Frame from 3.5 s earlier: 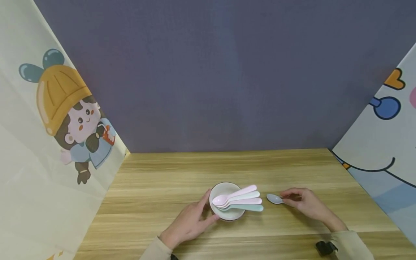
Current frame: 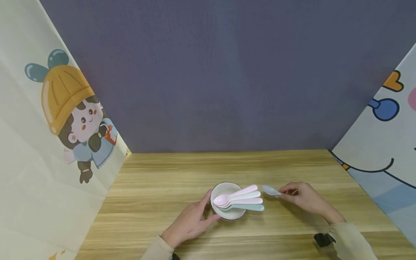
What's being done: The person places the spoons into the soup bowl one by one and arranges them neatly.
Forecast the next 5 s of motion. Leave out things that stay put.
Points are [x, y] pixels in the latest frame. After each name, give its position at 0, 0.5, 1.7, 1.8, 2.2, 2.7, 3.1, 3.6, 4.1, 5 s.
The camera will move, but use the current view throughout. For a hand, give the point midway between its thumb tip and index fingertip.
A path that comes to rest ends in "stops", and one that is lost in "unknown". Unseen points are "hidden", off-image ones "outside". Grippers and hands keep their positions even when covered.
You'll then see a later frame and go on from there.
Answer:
light blue plastic spoon: [280, 194] [278, 191] [273, 186] [272, 185] [270, 183] [267, 181] [264, 180] [260, 179] [257, 179] [252, 179]
right hand: [282, 198] [280, 195] [276, 188] [275, 188] [272, 186] [269, 184] [267, 182] [262, 181] [260, 182] [253, 182]

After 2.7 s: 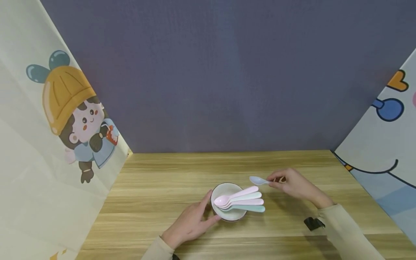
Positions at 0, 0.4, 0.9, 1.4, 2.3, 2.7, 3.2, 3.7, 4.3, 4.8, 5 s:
light blue plastic spoon: [268, 182] [265, 181] [261, 179] [258, 179] [253, 179] [249, 181] [245, 183] [241, 186] [237, 188] [233, 192] [233, 193]
right hand: [270, 185] [268, 183] [263, 182] [261, 183] [254, 183] [252, 184] [246, 187] [242, 189] [237, 192] [235, 195] [235, 196]

